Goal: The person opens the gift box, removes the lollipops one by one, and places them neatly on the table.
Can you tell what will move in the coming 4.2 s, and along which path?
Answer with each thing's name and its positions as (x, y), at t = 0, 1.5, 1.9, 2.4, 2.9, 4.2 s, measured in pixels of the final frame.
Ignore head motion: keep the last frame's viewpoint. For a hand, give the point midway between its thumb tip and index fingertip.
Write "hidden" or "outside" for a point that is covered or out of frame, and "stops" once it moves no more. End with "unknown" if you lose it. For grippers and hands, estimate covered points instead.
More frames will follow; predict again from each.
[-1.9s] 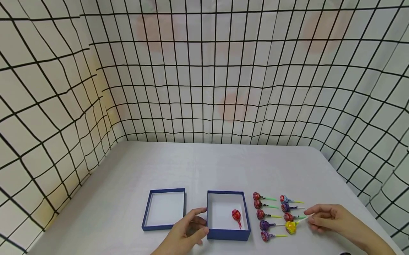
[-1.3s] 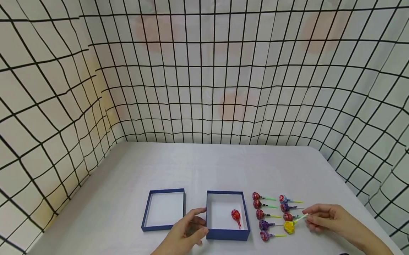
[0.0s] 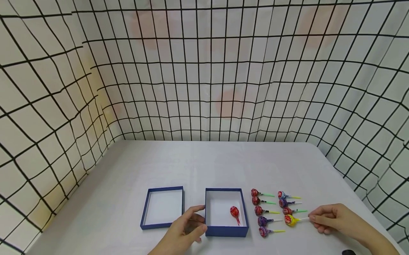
right hand: (311, 217) (285, 194) (260, 200) (243, 207) (238, 211) (231, 217)

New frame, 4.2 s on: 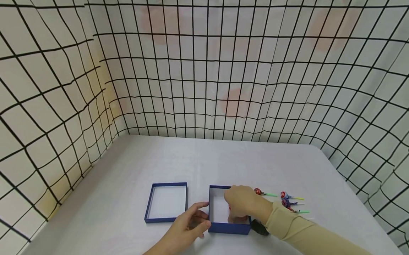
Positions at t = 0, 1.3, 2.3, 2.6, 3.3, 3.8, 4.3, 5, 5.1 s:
red lollipop with red stick: hidden (220, 203) (216, 205) (216, 203) (227, 197) (245, 203) (265, 209) (293, 226) (296, 228)
right hand: (235, 215) (230, 213) (230, 211) (231, 207) (243, 201) (260, 206) (281, 212) (308, 227) (311, 229)

